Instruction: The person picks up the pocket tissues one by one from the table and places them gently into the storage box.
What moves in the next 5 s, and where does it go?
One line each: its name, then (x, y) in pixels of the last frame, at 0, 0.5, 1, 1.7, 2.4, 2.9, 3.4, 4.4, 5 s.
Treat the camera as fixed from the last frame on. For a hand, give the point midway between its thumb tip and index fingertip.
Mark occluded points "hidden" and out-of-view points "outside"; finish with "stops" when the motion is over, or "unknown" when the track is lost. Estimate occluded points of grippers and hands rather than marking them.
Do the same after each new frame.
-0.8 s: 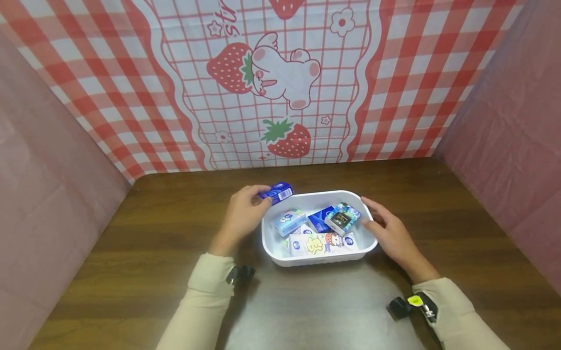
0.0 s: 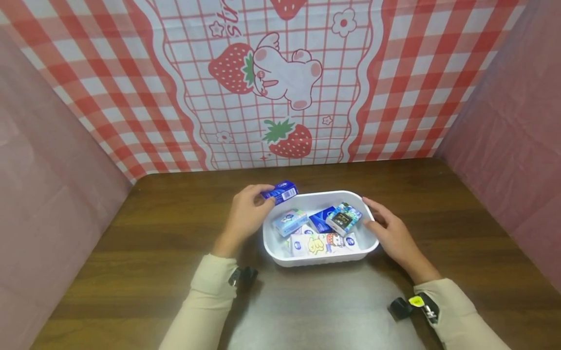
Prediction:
dark blue pocket tissue pack: (280, 193) (284, 195) (286, 197) (294, 203) (302, 212) (306, 215) (308, 217) (309, 221) (308, 222)
left hand: (280, 193) (282, 195) (284, 196) (294, 202) (302, 210) (306, 213) (309, 216) (307, 213) (299, 203)

